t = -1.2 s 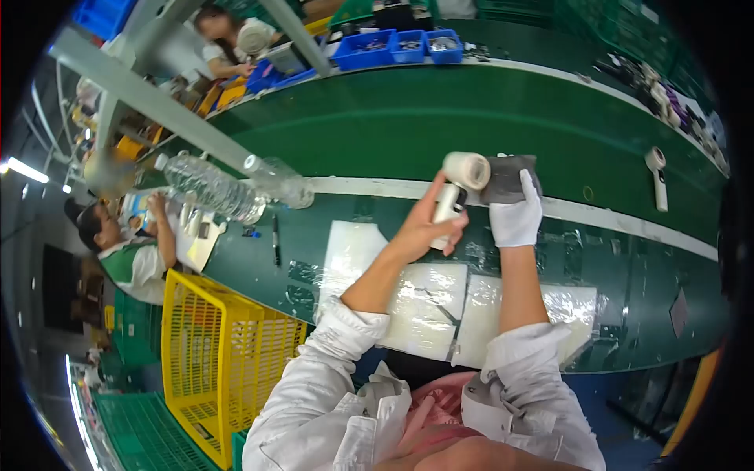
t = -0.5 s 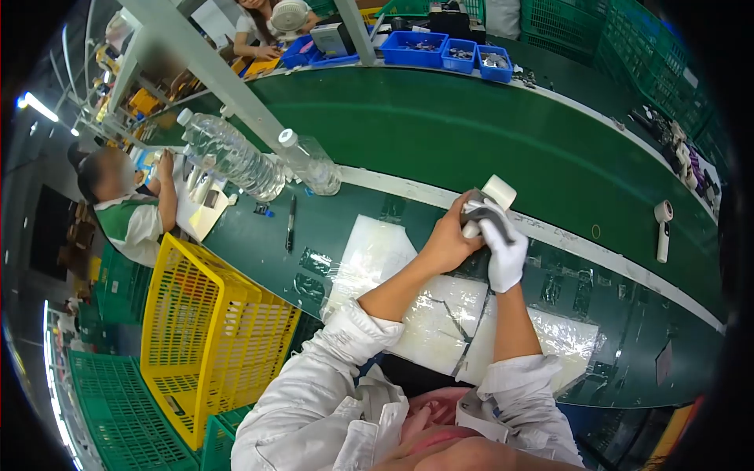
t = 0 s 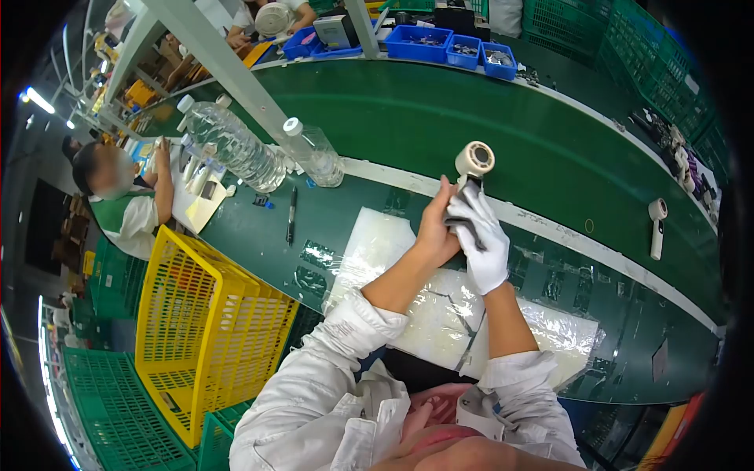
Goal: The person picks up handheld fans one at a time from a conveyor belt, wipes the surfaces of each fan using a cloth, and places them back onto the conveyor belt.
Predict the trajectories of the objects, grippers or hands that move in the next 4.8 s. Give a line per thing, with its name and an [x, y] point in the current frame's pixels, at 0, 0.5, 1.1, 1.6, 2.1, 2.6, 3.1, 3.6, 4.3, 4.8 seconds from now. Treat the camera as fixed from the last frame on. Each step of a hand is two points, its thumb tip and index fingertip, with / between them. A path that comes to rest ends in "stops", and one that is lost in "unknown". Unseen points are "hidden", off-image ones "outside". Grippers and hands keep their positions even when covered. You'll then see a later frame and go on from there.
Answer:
white handheld fan: [470, 180] [458, 189] [422, 177] [412, 165] [411, 143] [389, 117] stops
white handheld fan: [657, 227] [657, 227] [657, 227] [657, 227] [657, 227] [657, 227] [657, 227] [657, 227] [643, 193] [528, 224]
gray wiping cloth: [467, 212] [517, 212] [466, 222] [506, 220] [506, 219] [503, 220] [528, 206] [515, 196] [522, 198] [544, 207]
left hand: [442, 176]/[475, 183] [453, 178]/[461, 171] [406, 162]/[436, 157] [426, 168]/[418, 157] [427, 168]/[400, 136] [398, 152]/[378, 152] [418, 158]/[417, 155] [616, 203]/[610, 188] [644, 213]/[639, 196] [521, 228]/[519, 205]
right hand: [460, 225]/[457, 206] [527, 207]/[522, 193] [464, 227]/[464, 211] [521, 211]/[514, 202] [520, 208]/[513, 201] [517, 211]/[513, 200] [550, 201]/[546, 184] [522, 200]/[518, 191] [539, 191]/[536, 181] [552, 204]/[545, 197]

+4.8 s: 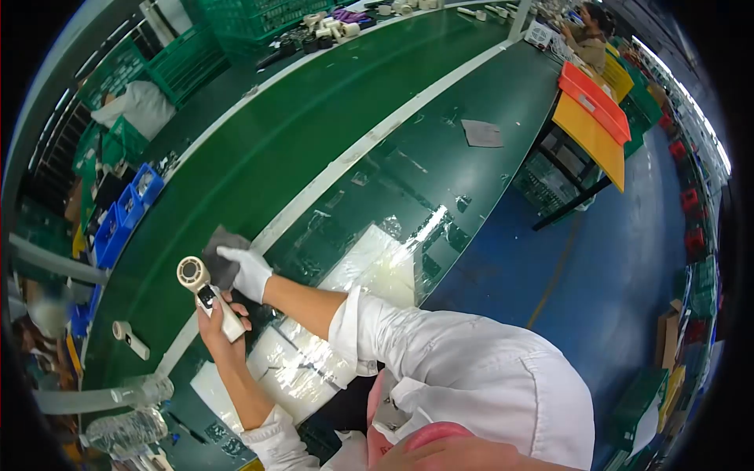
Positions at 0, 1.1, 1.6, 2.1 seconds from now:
white handheld fan: [209, 297] [188, 317] [197, 314] [169, 328]
gray wiping cloth: [223, 256] [206, 286] [208, 277] [213, 287]
left hand: [216, 299]/[207, 283] [221, 312]/[198, 287] [239, 314]/[204, 288] [227, 311]/[192, 293]
right hand: [222, 246]/[215, 250] [209, 290]/[201, 287] [208, 280]/[203, 272] [212, 291]/[205, 289]

